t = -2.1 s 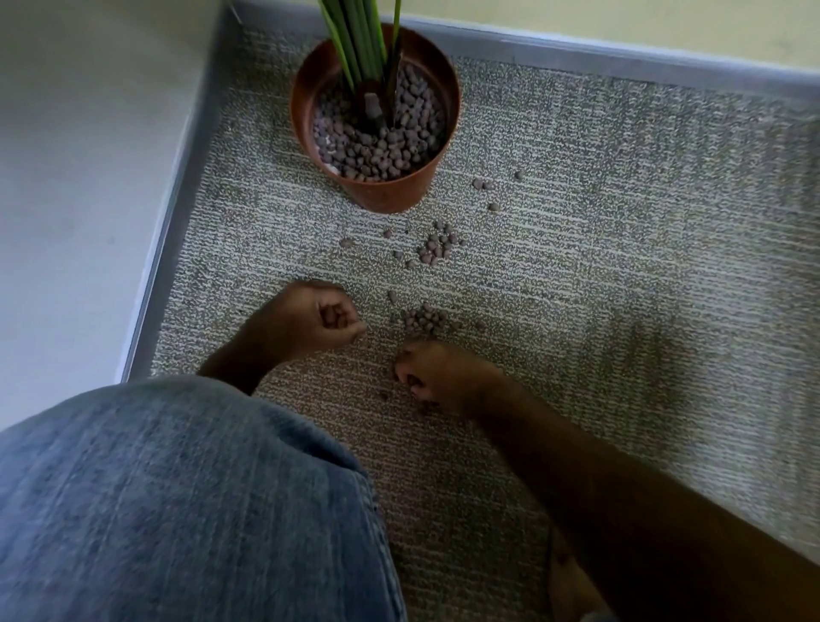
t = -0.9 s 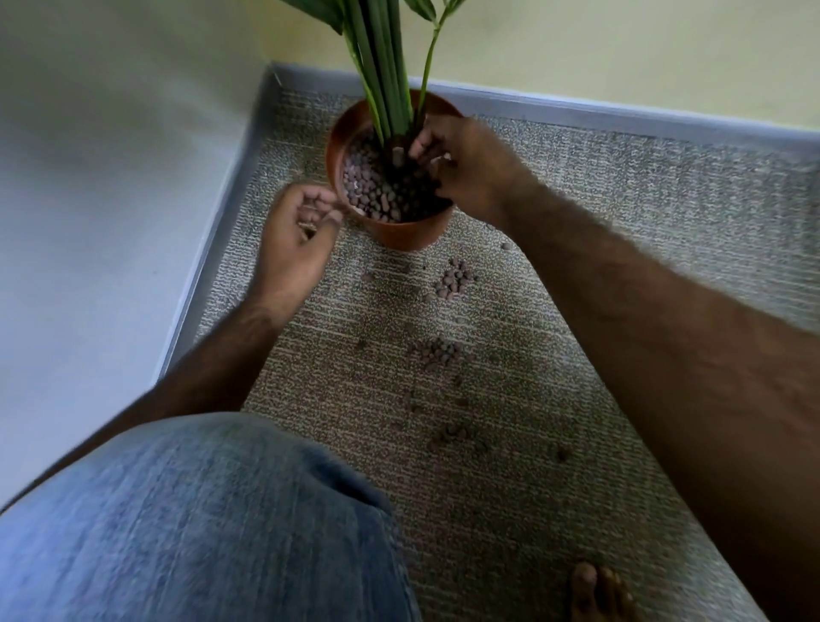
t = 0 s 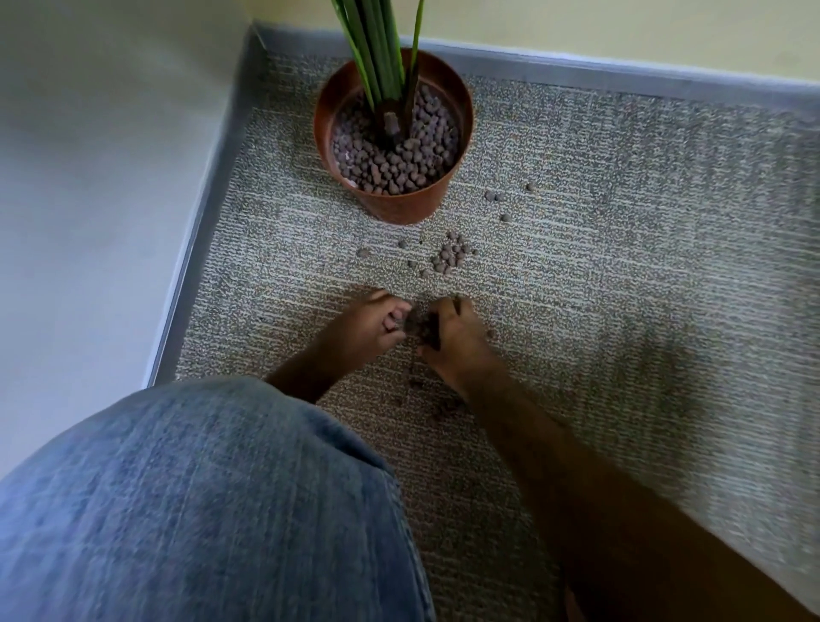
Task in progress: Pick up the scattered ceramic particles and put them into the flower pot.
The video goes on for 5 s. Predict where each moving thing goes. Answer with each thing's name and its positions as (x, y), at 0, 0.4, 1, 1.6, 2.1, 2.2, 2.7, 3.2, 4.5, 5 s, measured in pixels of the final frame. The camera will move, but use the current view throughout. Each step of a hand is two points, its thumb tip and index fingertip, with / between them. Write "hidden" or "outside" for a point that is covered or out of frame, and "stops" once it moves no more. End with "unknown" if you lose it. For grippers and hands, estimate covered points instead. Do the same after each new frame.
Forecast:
handful of brown clay pebbles: (422, 324) (423, 324) (442, 313) (407, 161) (394, 160) hidden hidden hidden hidden hidden
cluster of brown clay pebbles: (450, 254) (450, 254) (450, 254) (450, 254) (450, 254) (450, 254) (450, 254) (442, 248) (429, 289) (452, 296)
left hand: (401, 336)/(406, 310) (415, 333)/(420, 318) (430, 306)/(431, 291) (391, 167)/(391, 151) (363, 102)/(388, 101) (355, 106)/(368, 100) (393, 264)/(395, 248) (367, 266)/(373, 242) (405, 256)/(415, 246) (400, 262)/(407, 255)
right hand: (420, 347)/(433, 312) (421, 339)/(423, 314) (425, 316)/(426, 301) (407, 180)/(410, 170) (431, 147)/(409, 134) (448, 148)/(437, 138) (481, 243)/(485, 239) (433, 257)/(440, 237) (434, 297)/(420, 284) (454, 309)/(449, 305)

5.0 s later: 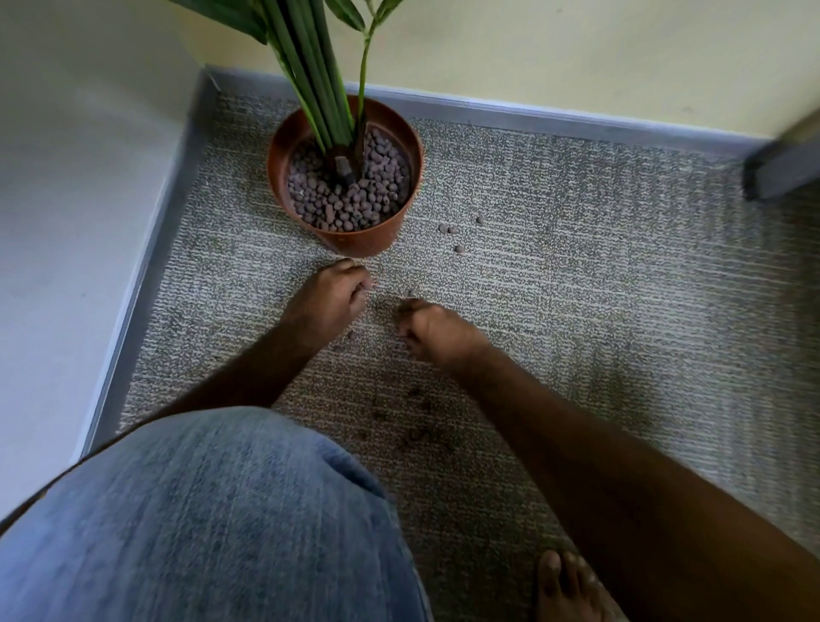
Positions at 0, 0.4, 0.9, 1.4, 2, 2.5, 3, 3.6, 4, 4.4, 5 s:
cluster of brown clay pebbles: (410, 326) (424, 229) (356, 212) hidden hidden hidden hidden hidden hidden hidden hidden
bunch of dark clay pebbles: (423, 440) (423, 440) (423, 440) (423, 440) (423, 440) (423, 440) (412, 433) (397, 441) (400, 428) (439, 336) (360, 183)
left hand: (358, 294)/(365, 288) (346, 241)/(350, 225) (338, 225)/(339, 217) (331, 276)/(329, 259) (364, 370)/(367, 361) (377, 435)/(379, 400) (384, 426)/(386, 407) (360, 409)/(368, 399) (352, 418)/(356, 407) (343, 376)/(348, 367) (325, 188)/(340, 164)
right hand: (414, 338)/(409, 334) (405, 240)/(406, 236) (355, 222)/(346, 204) (456, 233)/(452, 236) (421, 397)/(423, 378) (422, 466)/(412, 408) (402, 461)/(412, 410) (393, 461)/(383, 427) (403, 432)/(399, 427) (417, 338)/(421, 327) (366, 181)/(353, 169)

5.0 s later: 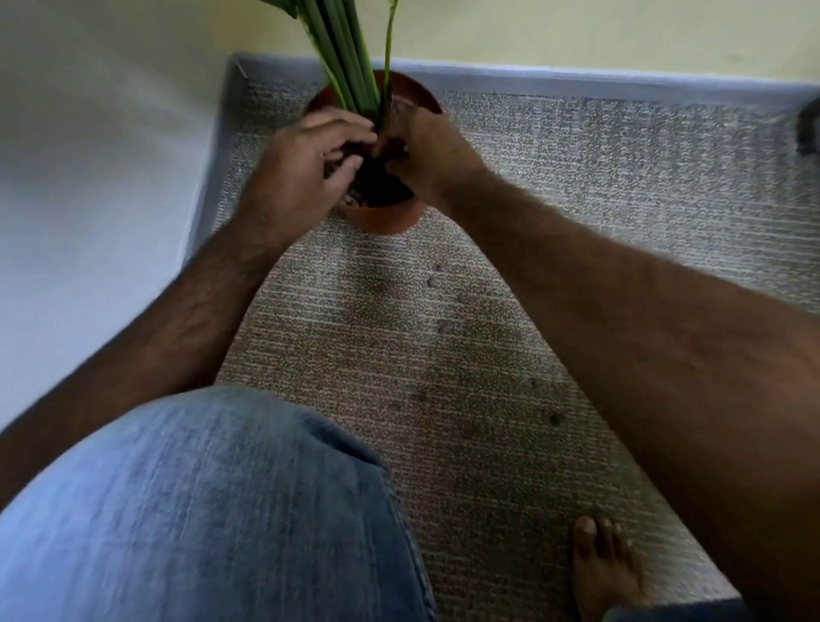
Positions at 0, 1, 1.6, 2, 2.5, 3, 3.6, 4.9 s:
few loose clay pebbles: (432, 282) (438, 286) (443, 325) (466, 259) (407, 159) hidden hidden hidden
single dark clay pebble: (555, 418) (555, 418) (555, 418) (555, 418) (555, 418) (555, 418) (542, 398) (399, 152)
left hand: (355, 164)/(369, 139) (375, 293)/(382, 285) (372, 298)/(383, 291) (381, 266)/(384, 256) (359, 199)/(355, 166) (407, 426)/(410, 377) (413, 410)/(415, 398) (346, 144)/(338, 140)
right hand: (395, 155)/(382, 144) (438, 290)/(435, 285) (445, 340)/(439, 329) (448, 267)/(447, 256) (418, 173)/(399, 161) (519, 356)/(533, 352) (532, 414)/(544, 382) (403, 173)/(395, 164)

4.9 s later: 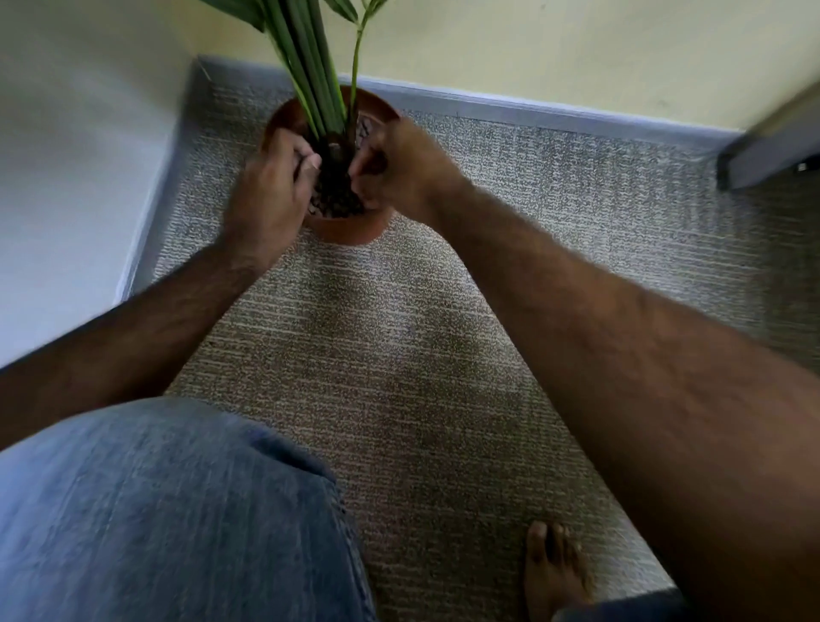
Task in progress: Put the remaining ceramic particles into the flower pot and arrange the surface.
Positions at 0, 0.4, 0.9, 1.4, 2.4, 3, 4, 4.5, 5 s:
few small brown clay pebbles: (439, 219) (439, 219) (439, 219) (439, 219) (410, 160) (392, 156) hidden hidden hidden
left hand: (311, 155)/(303, 150) (334, 267)/(334, 249) (324, 344)/(322, 328) (413, 335)/(417, 327) (334, 205)/(323, 187) (349, 210)/(315, 177) (354, 213)/(304, 155) (353, 210)/(301, 154) (356, 217)/(302, 155)
right hand: (366, 186)/(359, 177) (403, 277)/(403, 276) (431, 445)/(422, 435) (438, 358)/(436, 353) (407, 166)/(413, 155) (397, 168)/(386, 158) (426, 229)/(427, 226) (395, 151)/(399, 136) (368, 193)/(372, 170)

